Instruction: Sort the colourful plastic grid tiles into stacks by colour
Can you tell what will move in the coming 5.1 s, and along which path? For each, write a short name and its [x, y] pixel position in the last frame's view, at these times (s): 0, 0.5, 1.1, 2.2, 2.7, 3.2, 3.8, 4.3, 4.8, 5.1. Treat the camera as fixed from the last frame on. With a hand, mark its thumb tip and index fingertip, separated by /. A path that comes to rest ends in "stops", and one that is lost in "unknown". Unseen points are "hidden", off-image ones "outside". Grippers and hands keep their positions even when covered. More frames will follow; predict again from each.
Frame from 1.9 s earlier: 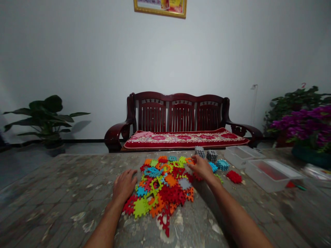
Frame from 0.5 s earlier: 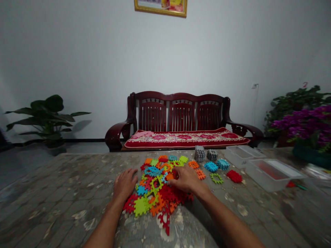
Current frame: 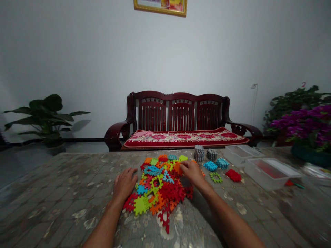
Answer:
solid orange square tile: [178, 168] [183, 176] [181, 179] [192, 161] [192, 164] stops
orange perforated square tile: hidden hidden [193, 195] [193, 195] [193, 195] [190, 193] [206, 183] [206, 188] [198, 170] [197, 170]
right hand: [182, 167]/[178, 170] [183, 177]/[182, 174] [182, 185]/[179, 176] [191, 162]/[195, 156] [195, 168]/[192, 163] [193, 200]/[189, 194] [214, 181]/[208, 178] [210, 196]/[205, 183] [200, 173]/[202, 169] [197, 172]/[200, 169]

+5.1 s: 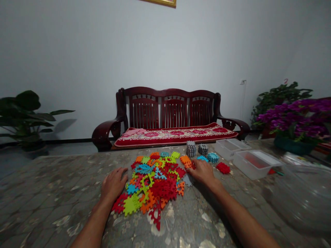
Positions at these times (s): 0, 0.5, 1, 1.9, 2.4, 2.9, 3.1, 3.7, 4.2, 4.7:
grey square tile: [187, 180] [187, 178] [190, 184] [192, 185] [195, 143] [191, 142] stops
right hand: [189, 167]/[192, 164] [189, 186]/[189, 185] [194, 181]/[195, 185] [200, 193]/[194, 178] [198, 146]/[202, 139] [193, 143]/[196, 138] [192, 142]/[197, 138] [187, 147]/[199, 136] [189, 149]/[198, 138] [187, 165]/[184, 157]

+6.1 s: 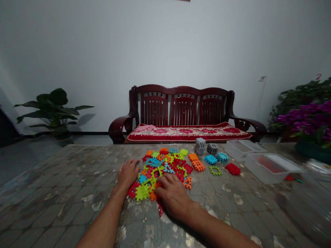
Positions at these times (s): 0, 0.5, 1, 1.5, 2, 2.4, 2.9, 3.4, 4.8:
orange square grid tile: [154, 195] [153, 189] [181, 173] [180, 172] [194, 156] stops
orange triangular tile: [188, 183] [188, 183] [188, 183] [188, 183] [188, 183] [188, 183] [188, 183] [186, 185] [188, 198]
right hand: [157, 196]/[157, 194] [162, 191]/[158, 186] [190, 177]/[184, 172] [182, 178]/[180, 165] [195, 156]/[200, 149] [194, 156]/[198, 149] [191, 172]/[185, 170] [189, 173]/[183, 168] [188, 180]/[185, 175]

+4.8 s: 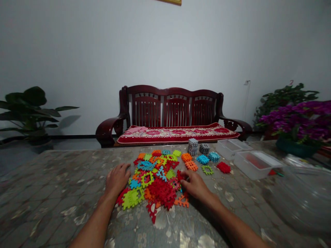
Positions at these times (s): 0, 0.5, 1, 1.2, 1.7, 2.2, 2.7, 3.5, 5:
red square tile: [180, 176] [223, 166] stops
solid red square tile: hidden [180, 175] [180, 175] [180, 175] [180, 175] [180, 175] [180, 175] [179, 174] [202, 171]
right hand: [182, 181]/[179, 177] [222, 167]/[225, 159] [223, 169]/[227, 163] [222, 169]/[227, 163] [221, 167]/[226, 159] [220, 169]/[229, 160] [224, 170]/[231, 162] [184, 179]/[179, 177] [206, 176]/[204, 165]

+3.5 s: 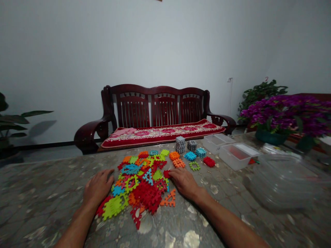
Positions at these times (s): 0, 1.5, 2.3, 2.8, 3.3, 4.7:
solid red square tile: [168, 174] [189, 168] [209, 161] stops
red perforated square tile: [161, 185] [161, 185] [161, 185] [161, 185] [161, 185] [167, 180]
right hand: [172, 178]/[167, 177] [193, 173]/[191, 162] [210, 162]/[213, 152] [210, 165]/[216, 154] [209, 164]/[215, 155] [172, 185]/[165, 173]

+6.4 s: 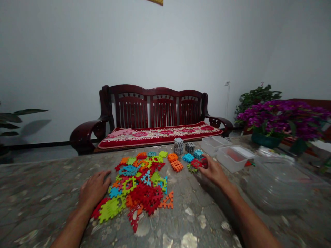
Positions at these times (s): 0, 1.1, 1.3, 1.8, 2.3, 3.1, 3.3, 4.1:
red perforated square tile: [197, 164] [207, 162] [207, 162] [206, 161] [205, 161] [203, 160] [203, 160] [201, 161]
right hand: [199, 168]/[199, 156] [207, 166]/[215, 154] [208, 166]/[215, 154] [207, 165]/[214, 156] [208, 166]/[214, 156] [205, 164]/[210, 156] [204, 164]/[209, 156] [202, 166]/[208, 156]

